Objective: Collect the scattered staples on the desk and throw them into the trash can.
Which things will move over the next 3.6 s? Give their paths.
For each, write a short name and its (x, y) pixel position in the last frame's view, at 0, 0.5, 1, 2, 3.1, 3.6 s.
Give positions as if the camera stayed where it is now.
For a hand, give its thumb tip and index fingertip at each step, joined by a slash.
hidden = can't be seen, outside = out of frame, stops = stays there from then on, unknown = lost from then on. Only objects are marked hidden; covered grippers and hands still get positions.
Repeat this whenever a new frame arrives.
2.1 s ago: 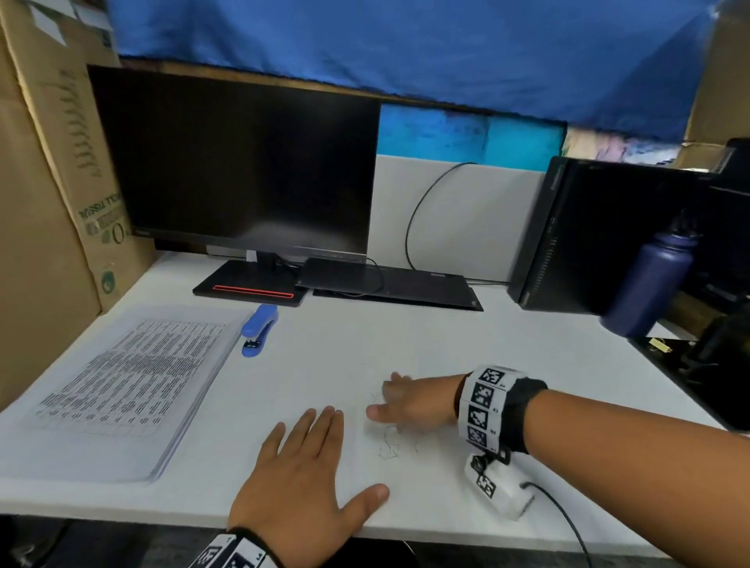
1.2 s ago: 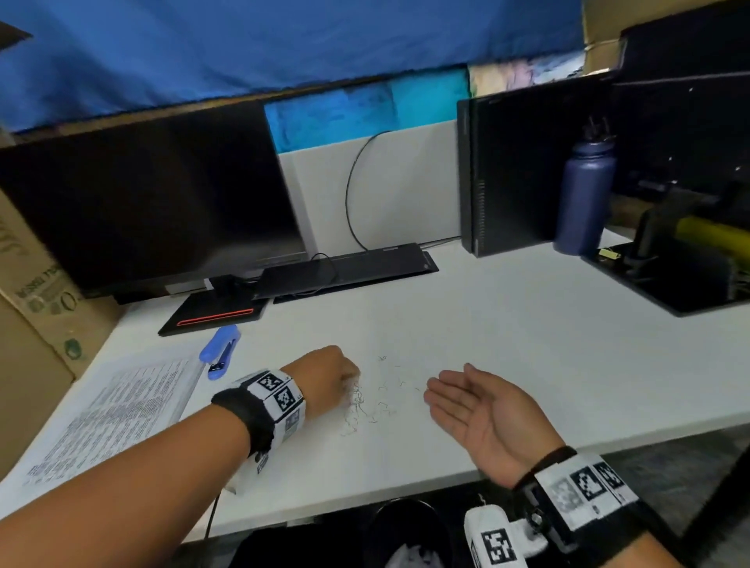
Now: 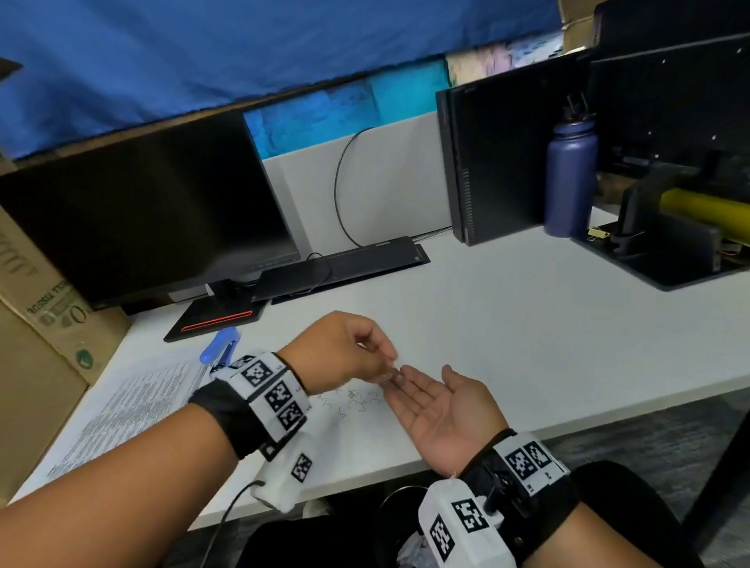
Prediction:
bunch of loose metal staples: (390, 374) (440, 407) (460, 392) (438, 407) (468, 387) (456, 395)
left hand: (384, 364)/(388, 358) (398, 362)/(407, 357) (344, 414)/(344, 407) (417, 381)/(426, 383) (368, 398)/(377, 398) (354, 371)/(360, 370)
right hand: (439, 364)/(398, 373) (440, 363)/(401, 365) (457, 349)/(421, 353) (440, 363)/(400, 370) (469, 343)/(430, 351) (456, 347)/(418, 358)

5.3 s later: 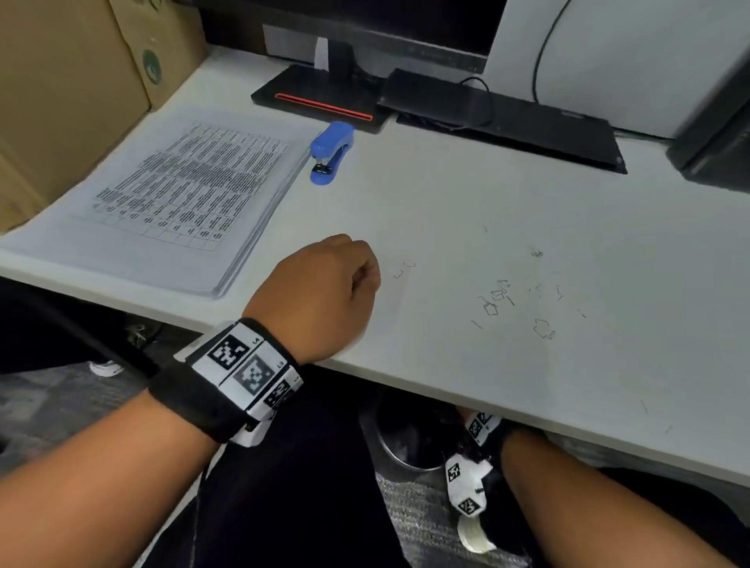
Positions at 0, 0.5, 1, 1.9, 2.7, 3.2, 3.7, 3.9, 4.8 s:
left hand: (367, 277)/(373, 285) (368, 276)/(374, 284) (390, 289)/(396, 296) (461, 327)/(432, 261) (462, 325)/(420, 254) (444, 320)/(448, 287) (492, 313)/(495, 319) (440, 264)/(461, 268) (517, 305)/(526, 316)

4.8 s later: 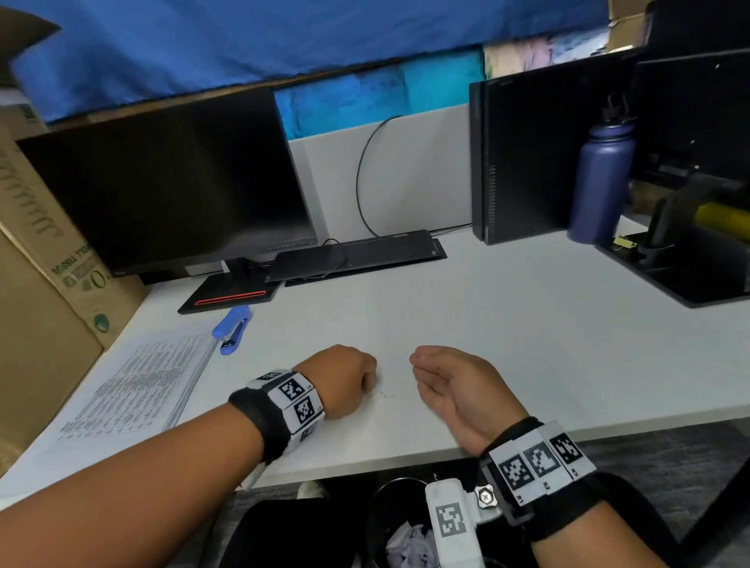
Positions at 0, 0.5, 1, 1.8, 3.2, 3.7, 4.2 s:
bunch of loose metal staples: (381, 392) (381, 392) (381, 392) (381, 392) (442, 390) (477, 383) (466, 393)
left hand: (357, 384)/(370, 389) (380, 356)/(386, 349) (429, 377)/(433, 369) (335, 391)/(334, 378) (432, 368)/(447, 366) (369, 393)/(405, 377) (308, 400)/(320, 391)
right hand: (424, 359)/(411, 352) (439, 348)/(407, 354) (441, 356)/(404, 348) (473, 337)/(440, 335) (443, 354)/(410, 346) (474, 337)/(438, 335) (457, 343)/(422, 344)

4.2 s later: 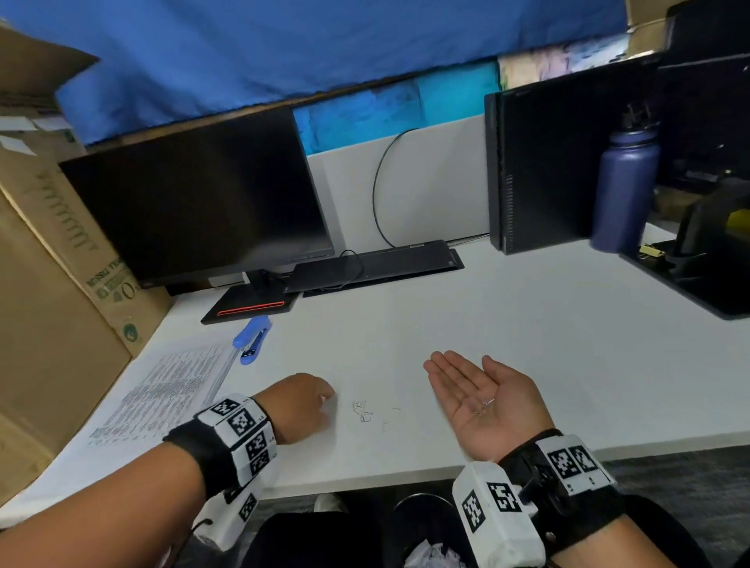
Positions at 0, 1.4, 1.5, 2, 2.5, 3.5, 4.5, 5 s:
bunch of loose metal staples: (485, 406) (478, 410) (479, 410) (466, 423) (446, 550) hidden hidden hidden
left hand: (325, 411)/(337, 402) (394, 388)/(393, 396) (394, 397)/(406, 399) (324, 413)/(358, 389) (273, 428)/(281, 393) (416, 525)/(434, 462) (281, 419)/(287, 424) (284, 421)/(286, 427)
right hand: (476, 356)/(440, 356) (473, 358)/(436, 361) (474, 357)/(437, 361) (455, 369)/(420, 374) (389, 512)/(362, 534) (411, 468)/(393, 453) unknown

